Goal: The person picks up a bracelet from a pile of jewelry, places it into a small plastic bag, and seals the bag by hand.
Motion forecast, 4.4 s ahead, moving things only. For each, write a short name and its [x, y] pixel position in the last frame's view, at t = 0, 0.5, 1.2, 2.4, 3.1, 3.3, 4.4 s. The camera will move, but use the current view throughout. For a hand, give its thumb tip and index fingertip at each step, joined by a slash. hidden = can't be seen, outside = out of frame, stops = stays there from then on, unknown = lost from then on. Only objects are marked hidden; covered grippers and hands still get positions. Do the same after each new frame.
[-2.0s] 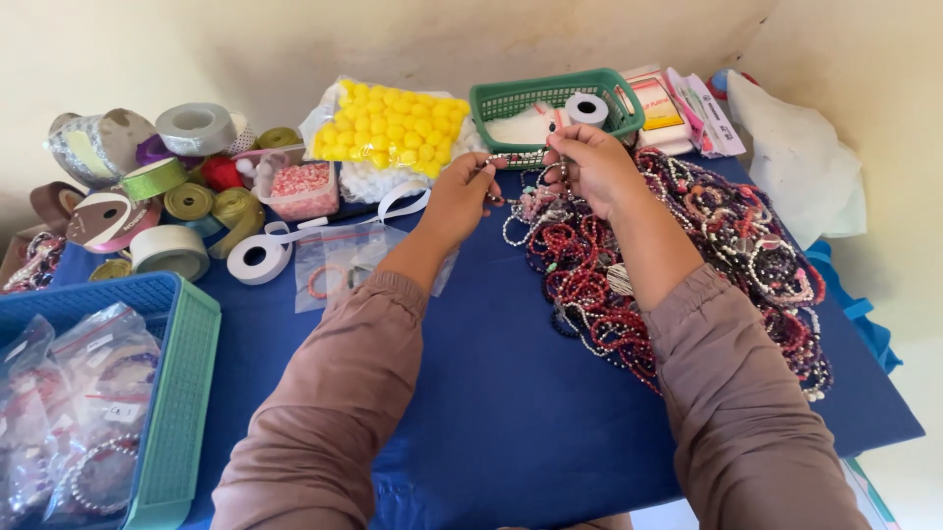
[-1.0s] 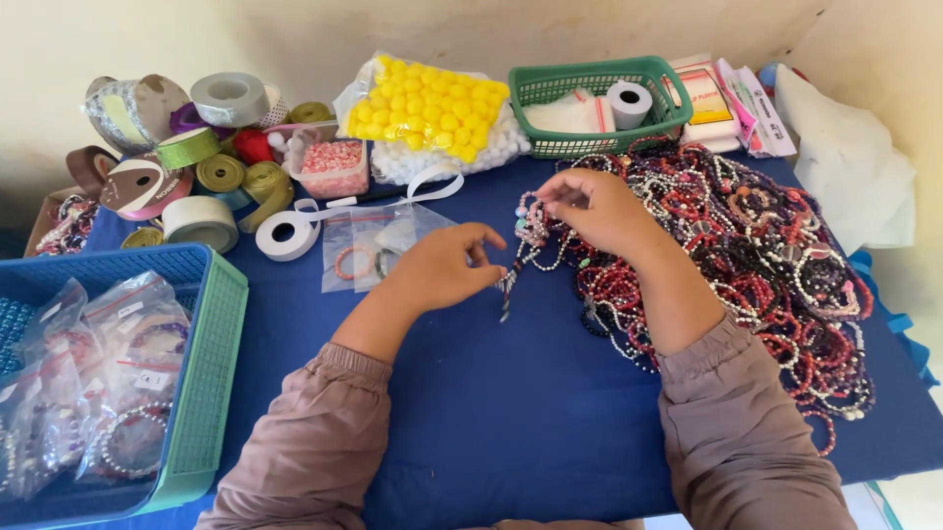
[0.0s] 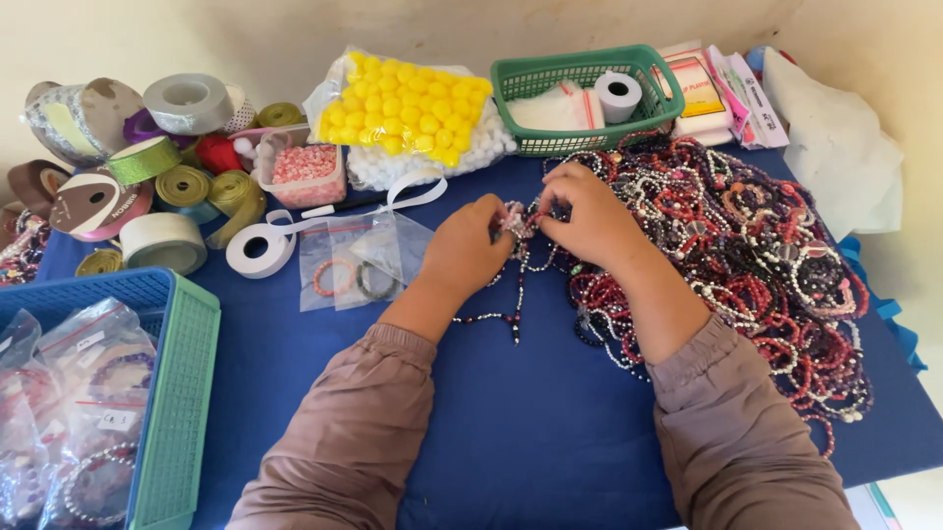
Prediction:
red, black and white beaded bracelet: [501, 317] [501, 317] [527, 292] [657, 160] [566, 194] [494, 251] [406, 320]
tangled bunch of pink and dark bead bracelets: [520, 221] [533, 220] [606, 197] [663, 202] hidden hidden hidden
left hand: [513, 230]/[498, 221] [500, 221]/[499, 213] [577, 187]/[576, 191] [645, 180]/[644, 165] [558, 208]/[557, 173] [484, 250]/[480, 220] [409, 290]/[406, 281]
right hand: [539, 224]/[547, 214] [580, 166]/[577, 166] [654, 132]/[649, 140] [693, 135]/[693, 132] [588, 180]/[591, 170] [504, 243]/[514, 235] [418, 297]/[414, 283]

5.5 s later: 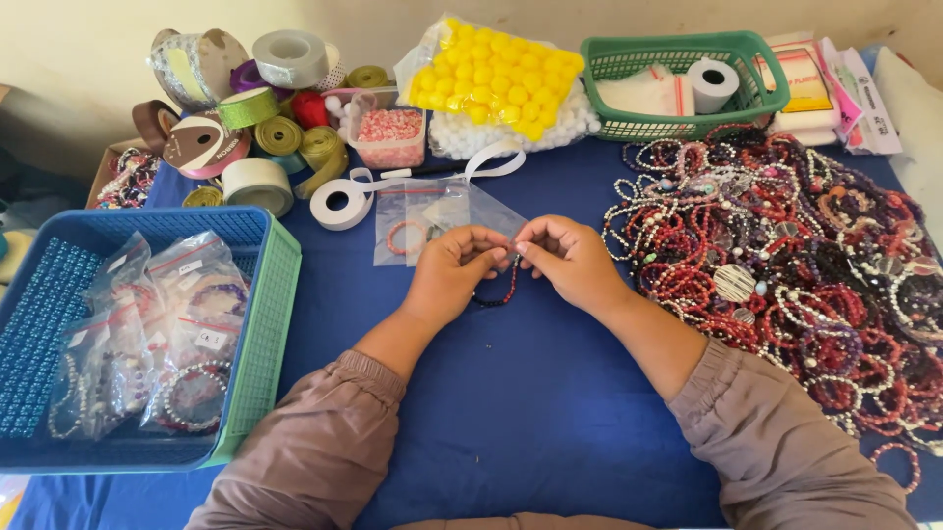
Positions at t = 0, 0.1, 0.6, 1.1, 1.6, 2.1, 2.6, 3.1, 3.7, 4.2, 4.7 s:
small clear zip bag: [488, 215] [488, 215] [488, 215] [488, 215] [488, 215] [488, 215] [488, 215] [488, 215] [488, 215] [497, 219] [509, 220]
left hand: [500, 252]/[505, 242] [500, 251]/[503, 241] [495, 248]/[503, 238] [491, 245]/[497, 234] [502, 241]/[506, 228] [499, 235]/[508, 224] [494, 245]/[503, 222] [495, 246]/[502, 226] [470, 236]/[481, 218] [484, 253]/[494, 239] [516, 255]/[523, 238]
right hand: [521, 246]/[518, 245] [519, 247]/[516, 245] [519, 244]/[516, 244] [519, 243]/[518, 241] [516, 239]/[515, 236] [518, 241]/[511, 227] [516, 243]/[509, 236] [519, 252]/[510, 241] [505, 273]/[508, 238] [498, 302]/[490, 284] [561, 242]/[549, 230]

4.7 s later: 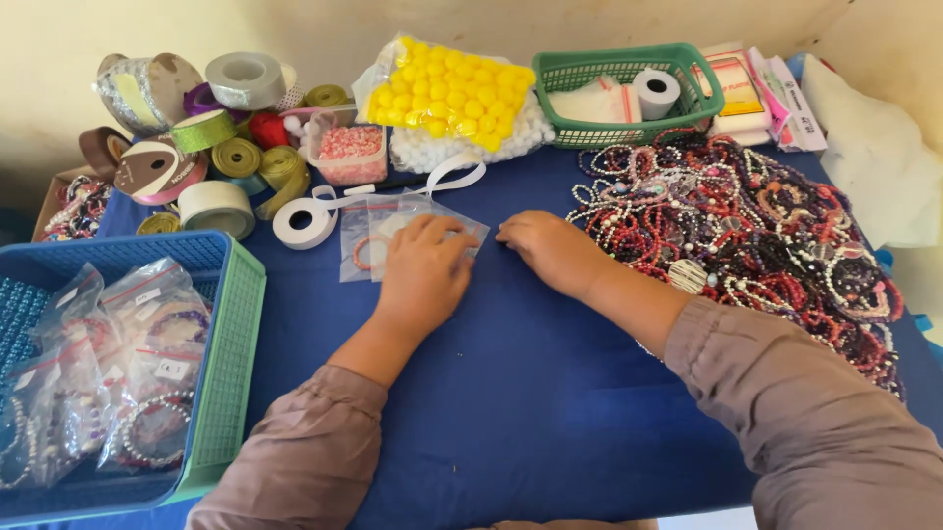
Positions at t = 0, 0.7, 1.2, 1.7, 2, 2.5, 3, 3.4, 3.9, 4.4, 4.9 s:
red, black and white beaded bracelet: hidden [536, 233] [530, 205] [543, 187] [536, 190] [525, 196] stops
pearl bracelet with pink flower charm: hidden hidden hidden hidden hidden [732, 159] [738, 165] [745, 154] [685, 140] [504, 198] [494, 246]
small clear zip bag: [464, 231] [450, 233] [450, 233] [450, 233] [450, 233] [450, 233] [450, 233] [450, 233] [450, 233] [450, 233] [457, 255]
left hand: [468, 263]/[474, 247] [525, 269]/[523, 206] [526, 205]/[522, 192] [535, 183]/[539, 181] [579, 180]/[586, 172] [721, 175]/[724, 162] [724, 167]/[726, 161] [743, 150]/[741, 145] [666, 125]/[666, 120] [481, 212]/[478, 201] [452, 286]/[470, 231]
right hand: [513, 249]/[501, 238] [550, 262]/[544, 214] [548, 210]/[543, 195] [559, 192]/[556, 179] [609, 189]/[599, 173] [735, 175]/[746, 157] [742, 183]/[750, 175] [758, 158]/[765, 153] [704, 134]/[700, 124] [527, 189]/[528, 173] [510, 229]/[507, 228]

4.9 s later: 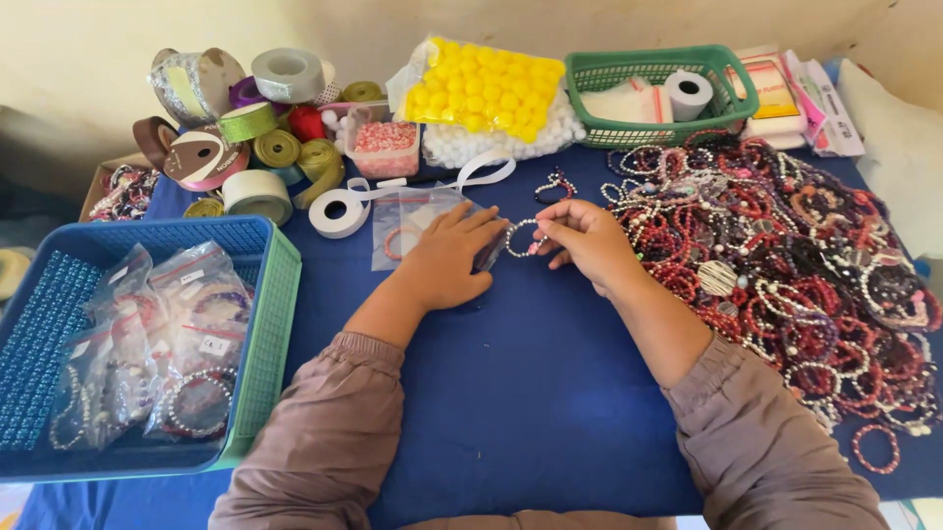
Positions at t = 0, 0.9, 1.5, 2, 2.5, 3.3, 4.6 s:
pearl bracelet with pink flower charm: [526, 238] [523, 270] [526, 265] [526, 269] [522, 268] [532, 251] [516, 250]
small clear zip bag: [486, 247] [491, 269] [492, 265] [504, 266] [487, 248] [488, 253] [500, 260]
left hand: [484, 276]/[504, 223] [509, 294]/[501, 235] [502, 304]/[499, 231] [514, 292]/[516, 231] [501, 273]/[485, 215] [503, 278]/[488, 218] [508, 289]/[501, 226]
right hand: [543, 222]/[540, 221] [513, 261]/[508, 251] [510, 262]/[512, 243] [515, 255]/[533, 244] [535, 264]/[525, 254] [537, 261]/[539, 251] [530, 240]/[518, 231]

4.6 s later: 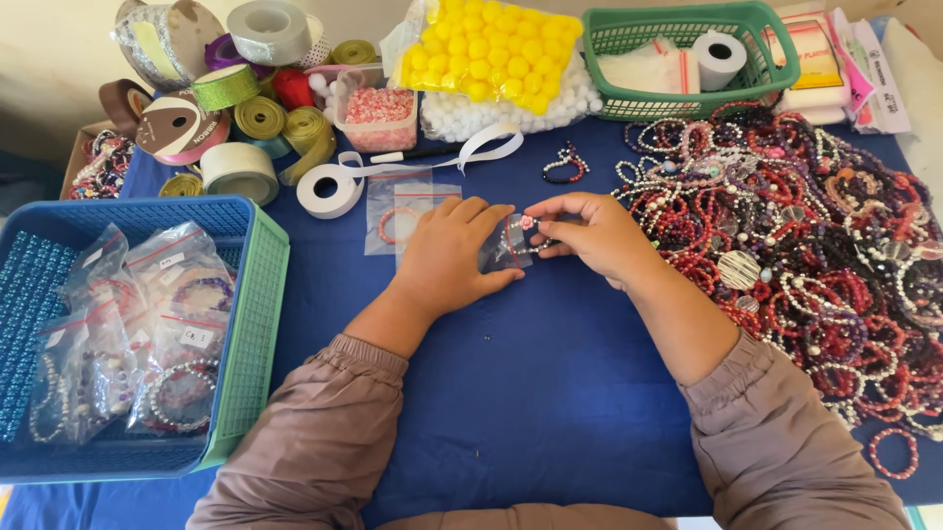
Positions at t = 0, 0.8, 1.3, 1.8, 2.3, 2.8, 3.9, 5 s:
pearl bracelet with pink flower charm: [525, 234] [510, 244] [500, 252] [496, 242] [524, 244] [530, 244] [506, 305] [504, 310]
small clear zip bag: [507, 243] [507, 247] [507, 249] [499, 233] [522, 233] [530, 223] [503, 285] [502, 291]
zip bag with dark green bracelet: [423, 206] [423, 206] [423, 206] [423, 206] [424, 227] [421, 221] [386, 216] [386, 216]
left hand: [515, 279]/[509, 210] [517, 283]/[511, 213] [519, 282]/[512, 217] [520, 261]/[501, 200] [501, 247]/[502, 202] [496, 281]/[500, 198] [505, 235]/[505, 236] [508, 242]/[501, 243]
right hand: [541, 224]/[527, 213] [530, 236]/[530, 230] [526, 234]/[523, 232] [523, 241]/[519, 232] [559, 200]/[554, 195] [572, 188]/[566, 183] [529, 232]/[527, 217] [521, 239]/[518, 241]

